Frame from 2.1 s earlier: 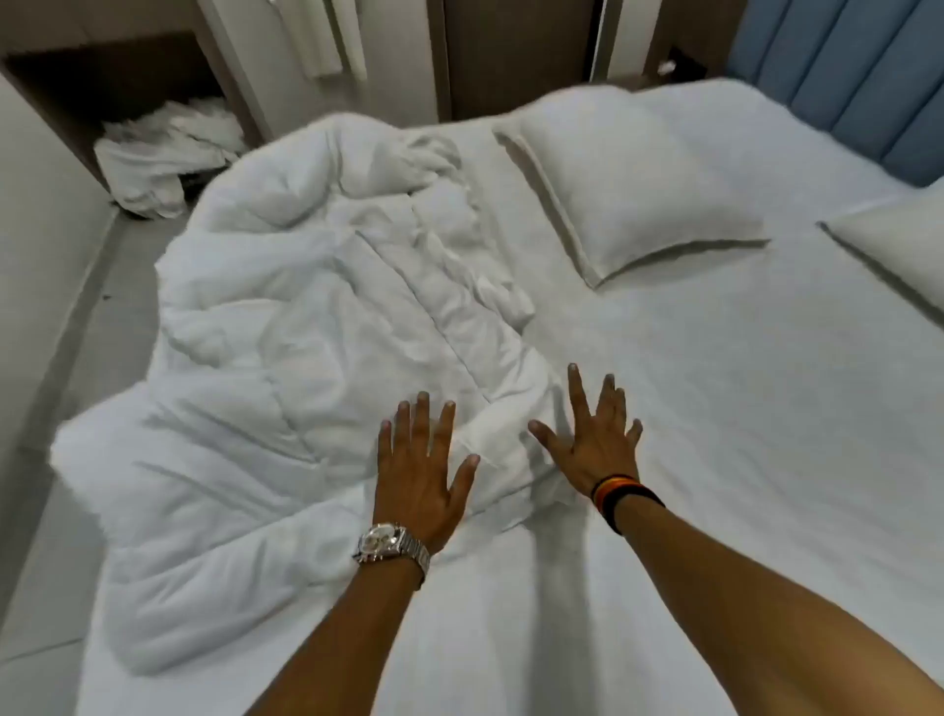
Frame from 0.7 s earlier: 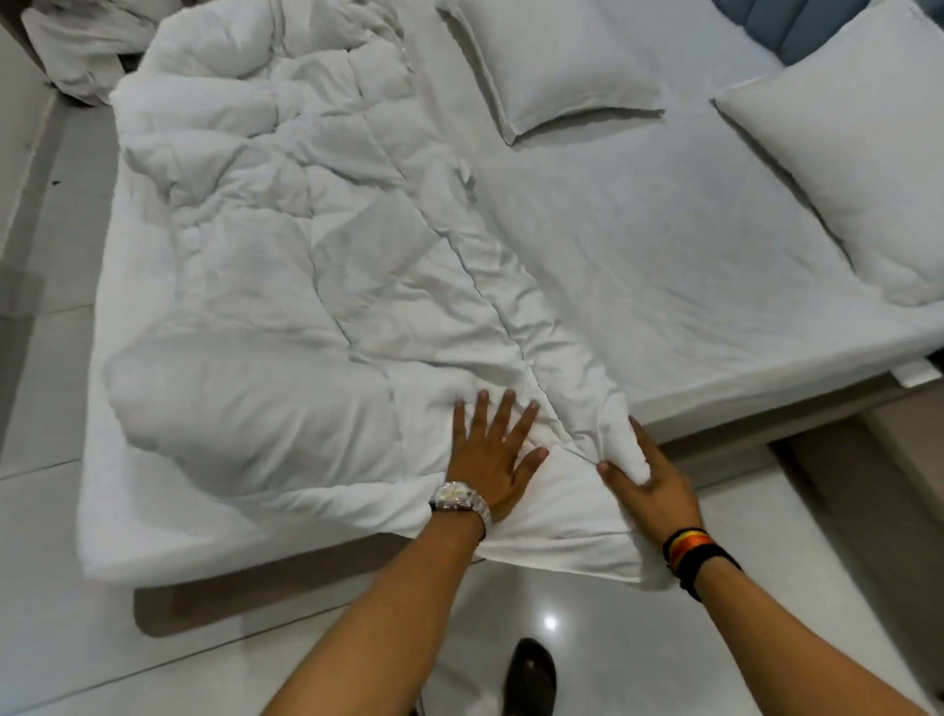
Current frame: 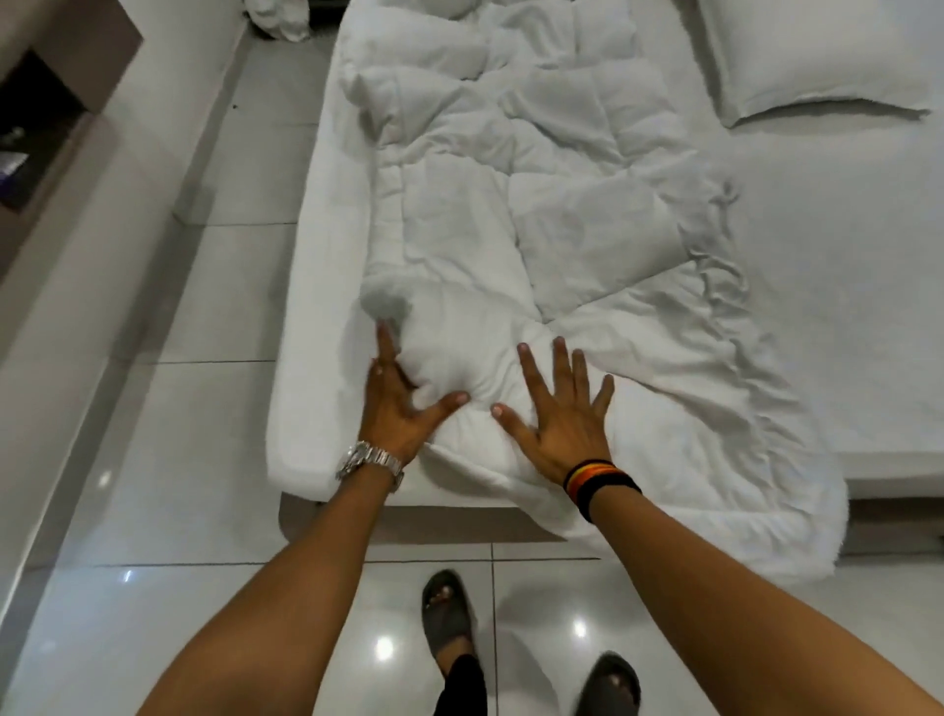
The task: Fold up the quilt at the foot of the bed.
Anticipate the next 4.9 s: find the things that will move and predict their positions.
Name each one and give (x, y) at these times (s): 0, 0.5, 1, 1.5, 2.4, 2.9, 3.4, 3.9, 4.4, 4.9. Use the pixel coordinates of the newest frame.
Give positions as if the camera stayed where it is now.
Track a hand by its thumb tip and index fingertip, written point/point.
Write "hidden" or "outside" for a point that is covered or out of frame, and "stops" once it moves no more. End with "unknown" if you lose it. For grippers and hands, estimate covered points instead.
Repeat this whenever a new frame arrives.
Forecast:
white quilt: (553, 251) (520, 276) (511, 220) (495, 208) (563, 165) (560, 185) (503, 206) (457, 208) (456, 201) (426, 127)
left hand: (468, 395)/(382, 320) (331, 555)/(254, 534) (355, 312)/(309, 322) (337, 315)/(264, 311) (612, 306)/(566, 281) (658, 349)/(640, 318) (334, 279)/(286, 278) (329, 305)/(284, 296) (329, 178)/(299, 184) (345, 136)/(319, 145)
right hand: (500, 403)/(528, 345) (515, 514)/(532, 456) (547, 352)/(573, 313) (527, 345)/(548, 313) (656, 314)/(650, 307) (696, 355)/(718, 317) (482, 307)/(509, 269) (382, 343)/(420, 314) (364, 243)/(406, 223) (361, 190)/(403, 192)

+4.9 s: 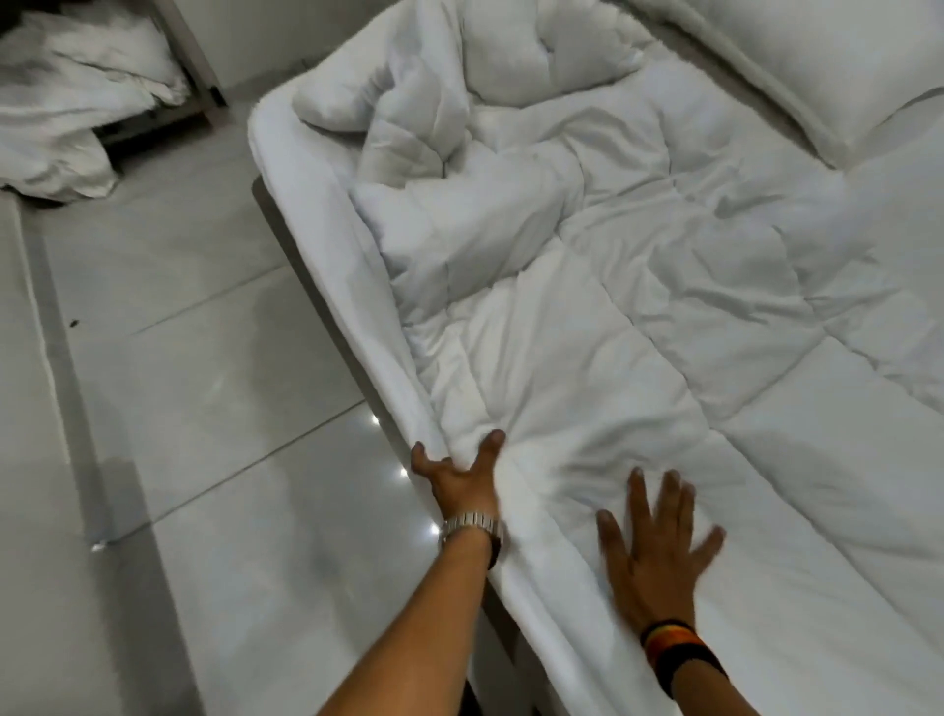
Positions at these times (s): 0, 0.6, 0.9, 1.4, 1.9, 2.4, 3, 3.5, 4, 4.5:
white quilt: (664, 384) (550, 202) (489, 162) (445, 90) (414, 92) (365, 34) (349, 2) (426, 1) outside outside
left hand: (503, 431)/(425, 438) (441, 115)/(367, 113) (315, 106)/(268, 119) (333, 23)/(299, 84) (224, 42)/(183, 76) outside/(344, 43) outside outside/(468, 7) outside outside
right hand: (609, 516)/(642, 473) (466, 184)/(498, 161) (405, 195)/(441, 184) (348, 26)/(390, 6) (286, 59)/(324, 55) (337, 13)/(375, 8) (339, 4)/(376, 15) outside outside (465, 6)/(489, 26)

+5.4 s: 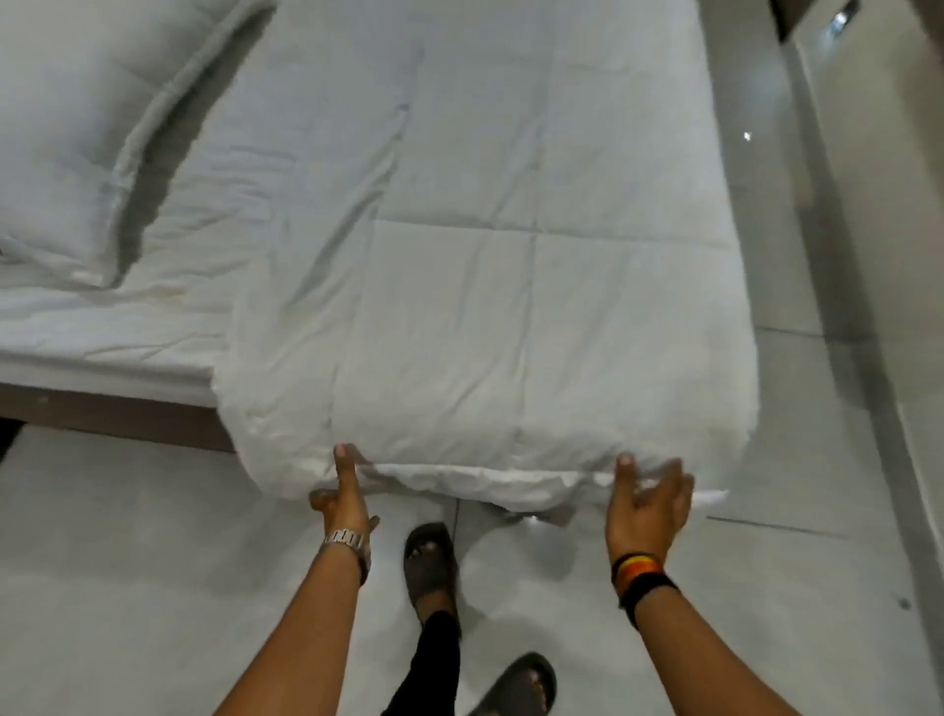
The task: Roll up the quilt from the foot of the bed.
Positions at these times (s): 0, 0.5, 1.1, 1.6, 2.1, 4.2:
white quilt: (494, 244) (500, 288) (507, 299) (573, 84) (537, 53) (518, 90)
left hand: (341, 443)/(323, 484) (323, 443)/(354, 458) (289, 464)/(313, 467) (167, 217)/(39, 315) (332, 156)/(268, 194) (302, 172)/(345, 243)
right hand: (627, 454)/(676, 462) (694, 468)/(628, 474) (685, 495)/(649, 494) (810, 346)/(878, 451) (664, 265)/(722, 320) (687, 166)/(716, 274)

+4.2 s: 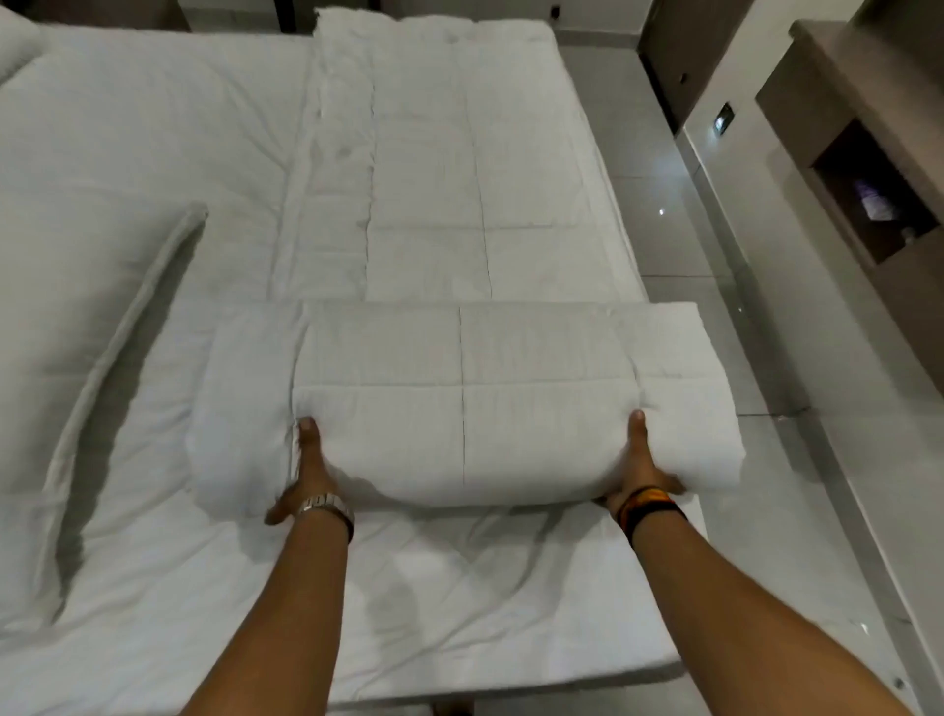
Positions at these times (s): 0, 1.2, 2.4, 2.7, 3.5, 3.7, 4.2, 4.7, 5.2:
white quilt: (465, 340) outside (458, 528) outside (433, 407) (432, 362) (442, 355) (474, 590) (475, 436)
left hand: (255, 468)/(308, 500) outside (262, 657)/(232, 698) outside (231, 465)/(232, 553) (270, 420)/(283, 491) (300, 389)/(294, 457) (202, 632)/(182, 695) (350, 377)/(258, 336)
right hand: (637, 412)/(679, 486) (795, 715)/(875, 673) (621, 633)/(642, 655) outside (620, 443)/(655, 434) (607, 451)/(660, 493) (582, 379)/(614, 437) (685, 581)/(761, 666) (582, 385)/(632, 269)

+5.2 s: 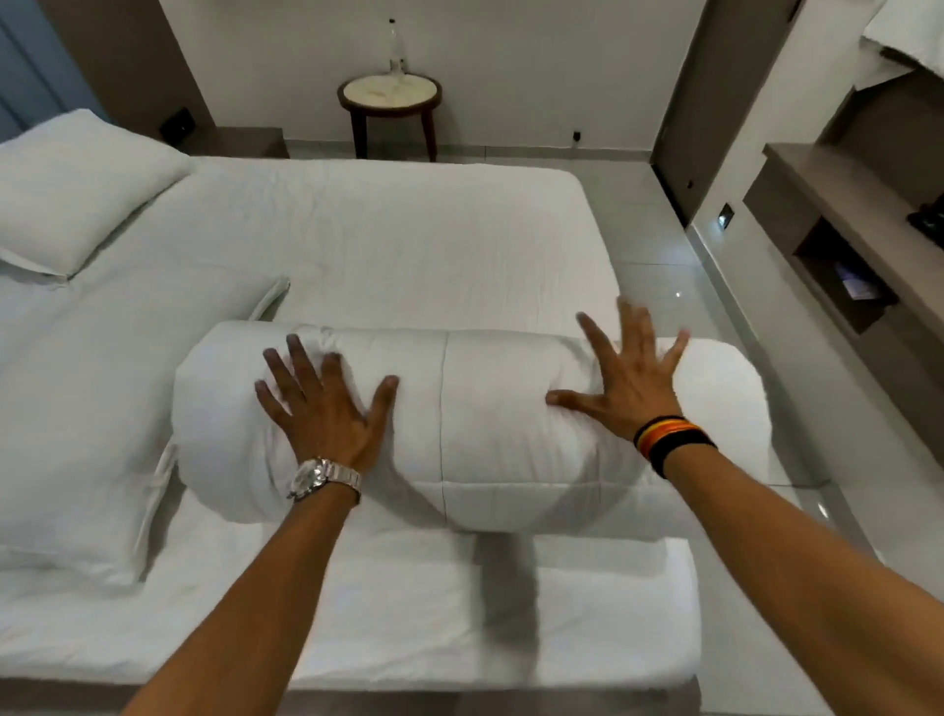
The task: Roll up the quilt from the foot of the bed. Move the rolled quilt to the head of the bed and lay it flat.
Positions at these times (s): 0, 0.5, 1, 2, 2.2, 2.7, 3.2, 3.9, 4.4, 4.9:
white quilt: (472, 428) (456, 439) (477, 438) (454, 439) (437, 422) (109, 362) outside outside outside outside
left hand: (389, 380)/(332, 352) (426, 397)/(387, 369) (418, 396)/(375, 375) (431, 446)/(381, 517) (392, 421)/(338, 487) outside outside outside outside outside
right hand: (548, 392)/(587, 316) (517, 421)/(537, 373) (478, 404)/(489, 372) (452, 359)/(458, 384) (436, 338)/(445, 355) (160, 255)/(221, 227) outside outside outside outside/(4, 307)

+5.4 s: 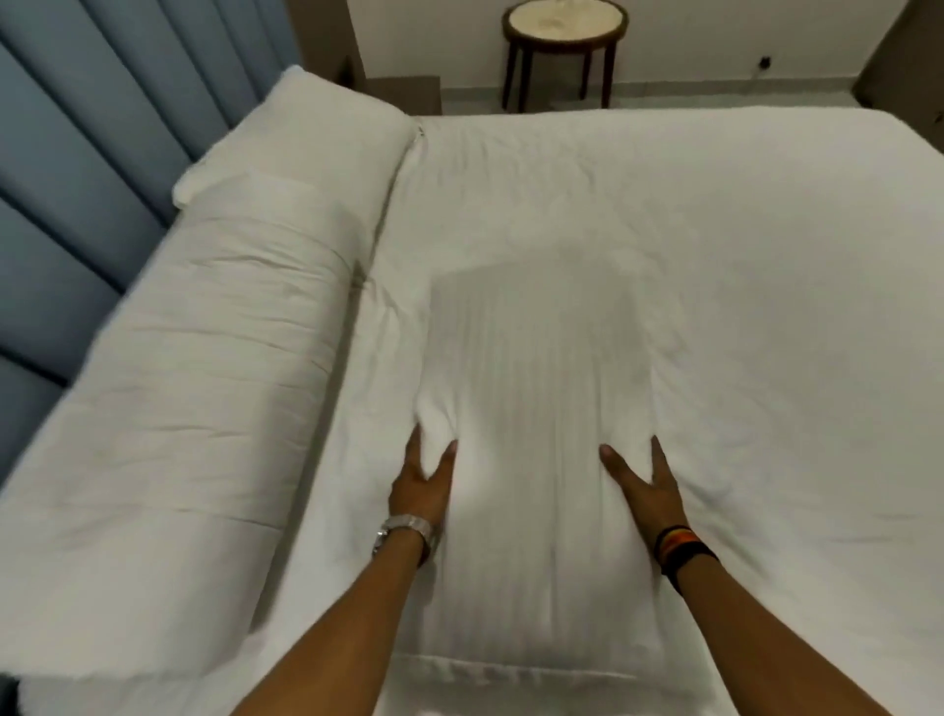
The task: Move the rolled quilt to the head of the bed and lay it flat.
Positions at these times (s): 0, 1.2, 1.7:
white pillow: (538, 465) (288, 375) (272, 379)
left hand: (457, 439)/(418, 423) (39, 393)/(12, 367) outside
right hand: (607, 449)/(648, 433) (87, 260)/(151, 212) (83, 248)/(139, 215)

